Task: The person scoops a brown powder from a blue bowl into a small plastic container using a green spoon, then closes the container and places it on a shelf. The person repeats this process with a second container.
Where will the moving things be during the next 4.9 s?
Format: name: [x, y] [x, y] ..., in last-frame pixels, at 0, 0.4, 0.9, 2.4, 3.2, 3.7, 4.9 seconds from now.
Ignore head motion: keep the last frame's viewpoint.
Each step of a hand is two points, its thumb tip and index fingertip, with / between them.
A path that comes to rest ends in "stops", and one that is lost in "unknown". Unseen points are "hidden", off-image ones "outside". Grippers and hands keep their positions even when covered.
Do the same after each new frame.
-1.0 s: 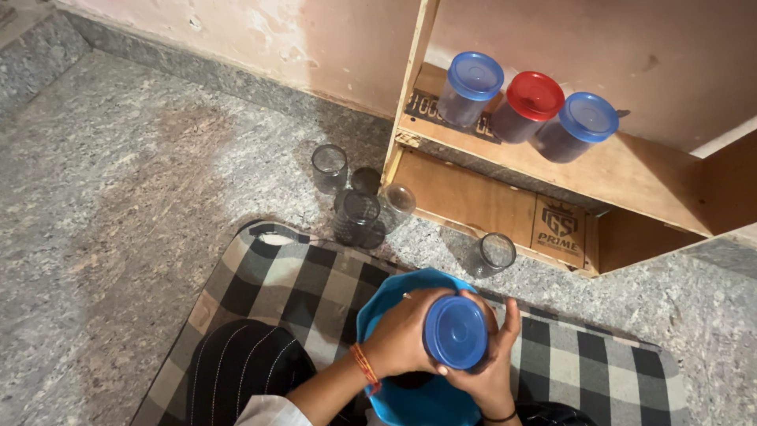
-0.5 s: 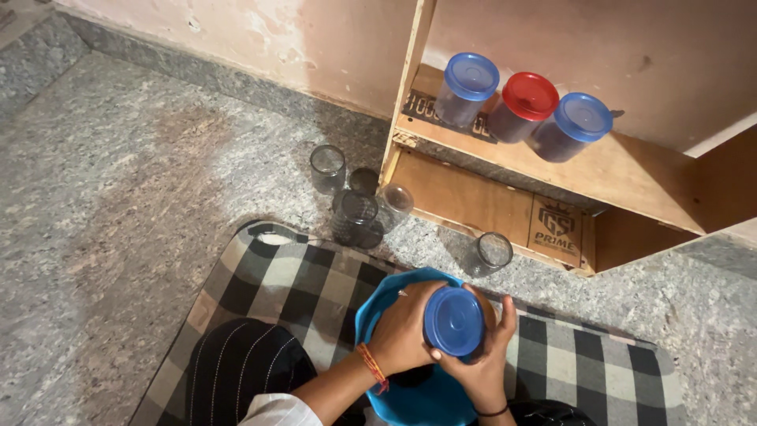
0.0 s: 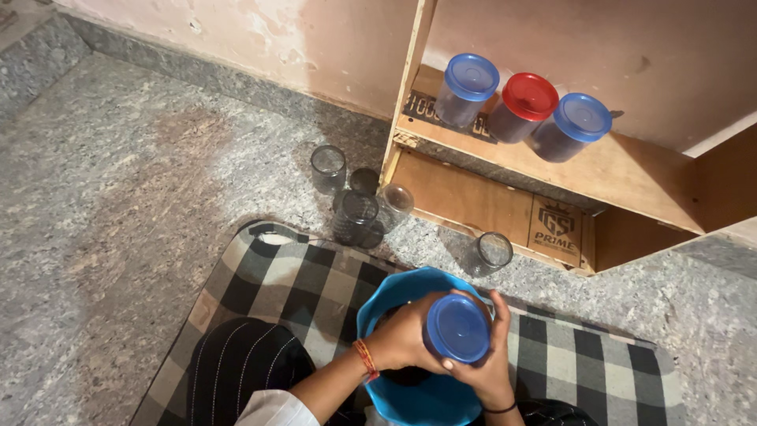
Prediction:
left hand: [455, 369]/[457, 298] [459, 360]/[452, 293] [452, 369]/[454, 295] [458, 361]/[451, 296] [452, 351]/[448, 293] [453, 347]/[445, 287] [450, 368]/[444, 276]
right hand: [440, 358]/[492, 289] [437, 351]/[500, 292] [437, 361]/[491, 289] [437, 352]/[497, 289] [434, 351]/[492, 291] [437, 343]/[502, 287] [444, 351]/[483, 284]

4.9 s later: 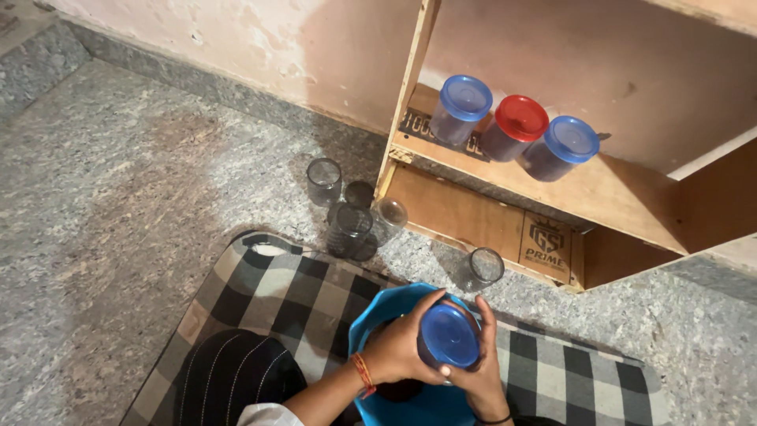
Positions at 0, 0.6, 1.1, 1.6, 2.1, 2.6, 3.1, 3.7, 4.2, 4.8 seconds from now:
clear plastic container with blue lid: [447, 337] [450, 333] [459, 368] [455, 330] [451, 337] [447, 328] [454, 338] [454, 339] [457, 328] [445, 320]
left hand: [446, 382]/[442, 290] [453, 369]/[445, 293] [439, 424]/[455, 306] [452, 376]/[448, 303] [450, 377]/[438, 287] [453, 360]/[437, 293] [455, 379]/[450, 302] [452, 370]/[448, 301] [455, 377]/[445, 287] [454, 367]/[428, 276]
right hand: [440, 365]/[479, 298] [436, 360]/[466, 306] [496, 367]/[494, 302] [462, 353]/[492, 297] [435, 372]/[465, 304] [439, 359]/[474, 310] [439, 369]/[501, 299] [436, 363]/[499, 305] [469, 343]/[504, 299] [449, 372]/[484, 295]

